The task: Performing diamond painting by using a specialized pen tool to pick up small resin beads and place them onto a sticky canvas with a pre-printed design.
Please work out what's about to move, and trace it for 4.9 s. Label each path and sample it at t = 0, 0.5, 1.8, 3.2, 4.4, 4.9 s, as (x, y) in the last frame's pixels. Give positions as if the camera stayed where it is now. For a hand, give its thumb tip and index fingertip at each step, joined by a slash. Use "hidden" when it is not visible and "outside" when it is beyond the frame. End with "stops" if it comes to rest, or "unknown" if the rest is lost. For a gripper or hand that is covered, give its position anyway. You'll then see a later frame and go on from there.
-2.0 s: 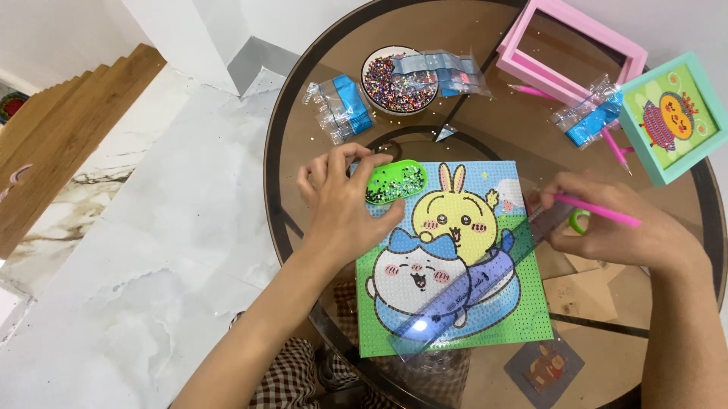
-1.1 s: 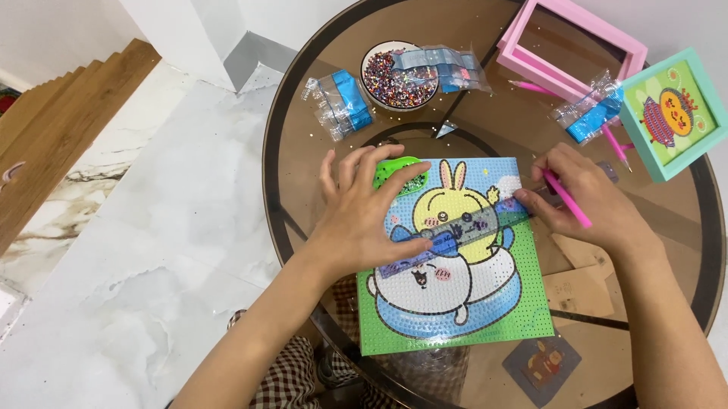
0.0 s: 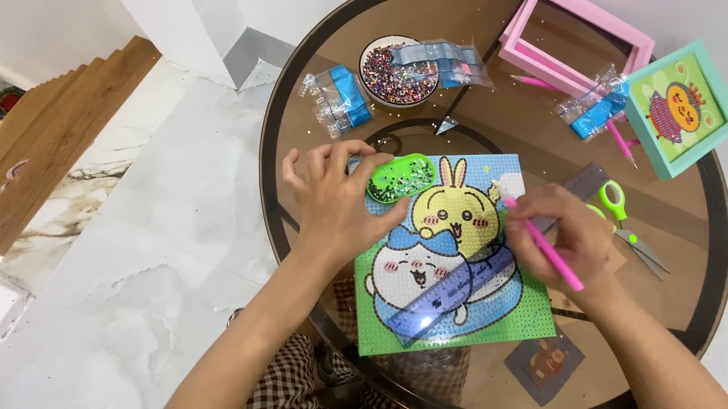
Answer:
pink diamond painting pen: (543, 243) (497, 252) (543, 229) (505, 226) (562, 198) (567, 185)
green bead tray: (400, 178) (435, 223) (429, 209) (405, 184) stops
translucent blue ruler: (496, 257) (496, 257) (496, 257) (496, 257) (496, 260) (498, 227)
left hand: (409, 200)/(388, 160) (438, 242)/(431, 200) (435, 232)/(422, 184) (411, 204)/(390, 170) (404, 200)/(388, 157) (434, 243)/(429, 165)
right hand: (515, 216)/(515, 215) (462, 248)/(445, 239) (505, 226)/(485, 222) (471, 229)/(461, 227) (562, 228)/(546, 211) (543, 202)/(550, 202)

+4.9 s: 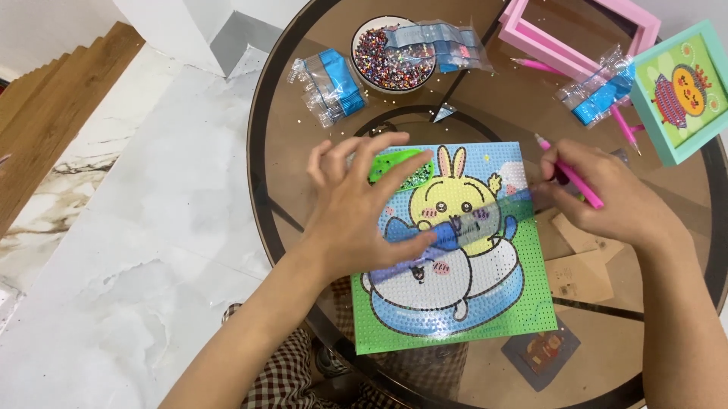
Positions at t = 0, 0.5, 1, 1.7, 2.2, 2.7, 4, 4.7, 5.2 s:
pink diamond painting pen: (569, 173) (568, 181) (592, 173) (505, 238) (492, 247) (491, 248) (543, 189) (531, 195) (538, 188)
green bead tray: (402, 170) (402, 170) (401, 174) (428, 214) stops
translucent blue ruler: (498, 217) (502, 240) (494, 252) (488, 253) stops
left hand: (432, 235)/(427, 153) (412, 194)/(399, 136) (406, 199)/(393, 157) (428, 241)/(427, 191) (426, 239)/(429, 192) (428, 238)/(429, 193) (429, 240)/(426, 190) (439, 223)/(432, 211) (430, 238)/(426, 179)
right hand: (545, 190)/(552, 190) (550, 203)/(555, 196) (562, 170)/(563, 174) (468, 234)/(453, 230) (459, 247)/(439, 231) (459, 248)/(441, 234) (510, 201)/(494, 191) (498, 208)/(482, 203) (502, 199)/(486, 192)

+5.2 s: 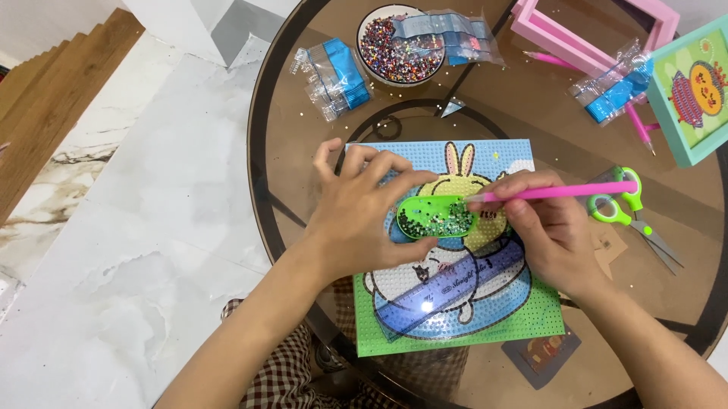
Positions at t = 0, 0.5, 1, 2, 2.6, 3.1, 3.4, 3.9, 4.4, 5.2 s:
pink diamond painting pen: (552, 192) (542, 186) (515, 191) (511, 191) (541, 176) (610, 207) (600, 203) (601, 173) (592, 167) (625, 174)
green bead tray: (436, 217) (418, 190) (403, 168) (403, 169) (404, 169) (396, 166) (389, 165) (392, 161) (392, 161) (410, 180)
translucent blue ruler: (498, 258) (498, 258) (498, 258) (498, 258) (498, 258) (498, 258) (506, 261) (501, 200) (497, 187) (501, 260)
left hand: (436, 241)/(434, 180) (423, 215)/(409, 171) (408, 188)/(389, 151) (408, 189)/(390, 152) (411, 190)/(392, 152) (400, 188)/(382, 146) (400, 187)/(378, 130) (431, 220)/(418, 147) (429, 203)/(423, 197) (421, 204)/(403, 152)
right hand: (513, 202)/(496, 195) (504, 190)/(490, 181) (482, 191)/(468, 184) (477, 191)/(464, 183) (504, 179)/(489, 173) (578, 206)/(567, 200) (556, 211)/(570, 208) (558, 172)/(578, 170) (543, 162)/(566, 158) (571, 165)/(560, 159)

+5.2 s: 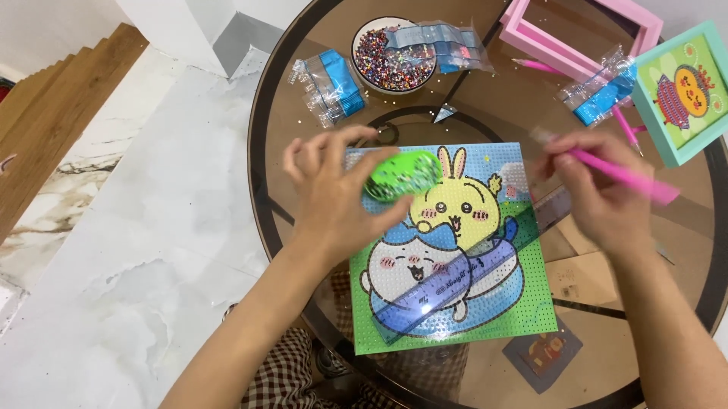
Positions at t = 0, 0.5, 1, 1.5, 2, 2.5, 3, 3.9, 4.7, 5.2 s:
pink diamond painting pen: (606, 167) (482, 250) (483, 246) (483, 246) (509, 233) (507, 193) (500, 195) (498, 196) (570, 161) (561, 165)
green bead tray: (403, 176) (428, 220) (426, 217) (426, 218) (424, 209) (388, 163) stops
left hand: (413, 199)/(395, 150) (428, 246)/(431, 196) (427, 242)/(430, 193) (426, 241)/(428, 193) (428, 234)/(424, 185) (397, 183)/(378, 145) (397, 183)/(378, 145) (396, 184)/(378, 145) (393, 186)/(369, 138) (421, 236)/(428, 243)
right hand: (556, 159)/(545, 154) (448, 248)/(442, 233) (451, 243)/(444, 235) (450, 245)/(443, 234) (475, 230)/(466, 224) (482, 192)/(470, 184) (477, 195)/(467, 185) (474, 197)/(464, 187) (543, 201)/(551, 193) (531, 197)/(558, 198)

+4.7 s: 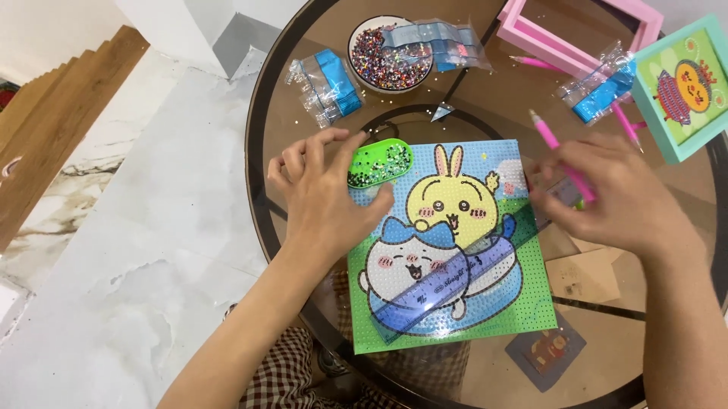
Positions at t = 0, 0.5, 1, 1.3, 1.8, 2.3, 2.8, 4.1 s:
pink diamond painting pen: (562, 157) (553, 161) (556, 129) (566, 131) (551, 140) (492, 242) (478, 245) (480, 249)
green bead tray: (379, 164) (379, 164) (379, 164) (379, 164) (391, 171) (425, 226) (419, 223) (419, 223)
translucent blue ruler: (491, 249) (494, 239) (483, 184) (484, 219) (505, 271) (503, 265) stops
left hand: (386, 184)/(361, 136) (412, 232)/(419, 240) (410, 215)/(418, 202) (402, 185)/(385, 144) (400, 190)/(378, 150) (428, 251)/(427, 199) (424, 243)/(419, 200) (425, 244)/(418, 200)
right hand: (536, 197)/(544, 189) (525, 193)/(551, 193) (514, 155)/(540, 153) (528, 167)/(556, 162) (514, 167)/(528, 162) (478, 244)/(458, 228) (451, 249)/(440, 242) (448, 251)/(439, 246)

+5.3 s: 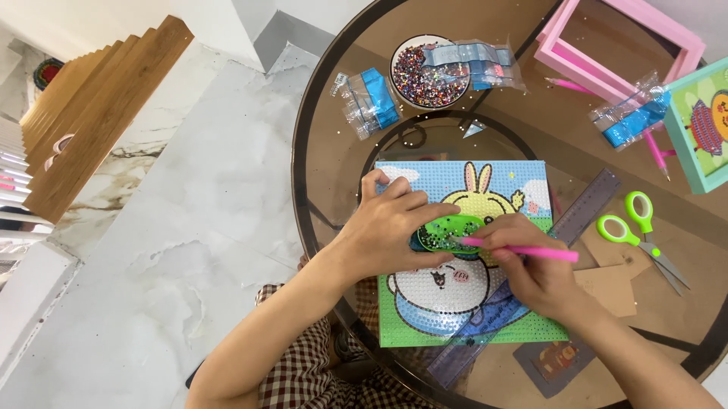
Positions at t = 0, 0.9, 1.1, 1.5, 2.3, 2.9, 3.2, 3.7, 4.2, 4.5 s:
pink diamond painting pen: (519, 249) (571, 191) (569, 192) (568, 192) (568, 189) (555, 196) (621, 165) (614, 156) (675, 139) (629, 149)
green bead tray: (450, 233) (454, 234) (454, 233) (453, 233) (453, 232) (451, 232) (438, 202) (418, 178) stops
translucent blue ruler: (526, 282) (526, 282) (526, 282) (526, 282) (526, 282) (526, 282) (530, 275) (529, 251) (524, 206) (507, 208)
left hand: (453, 251)/(450, 212) (454, 257)/(456, 210) (455, 257)/(457, 210) (454, 257)/(456, 210) (453, 257)/(457, 210) (451, 254)/(455, 208) (447, 223)/(438, 176) (435, 205)/(432, 169) (446, 261)/(464, 246) (444, 258)/(462, 245)
right hand: (496, 250)/(482, 246) (549, 191)/(537, 191) (548, 192)/(536, 192) (547, 192)/(533, 195) (547, 190)/(535, 191) (534, 193)/(527, 190) (588, 173)/(594, 177) (583, 155)/(600, 169) (631, 135)/(656, 142) (571, 160)/(610, 159)

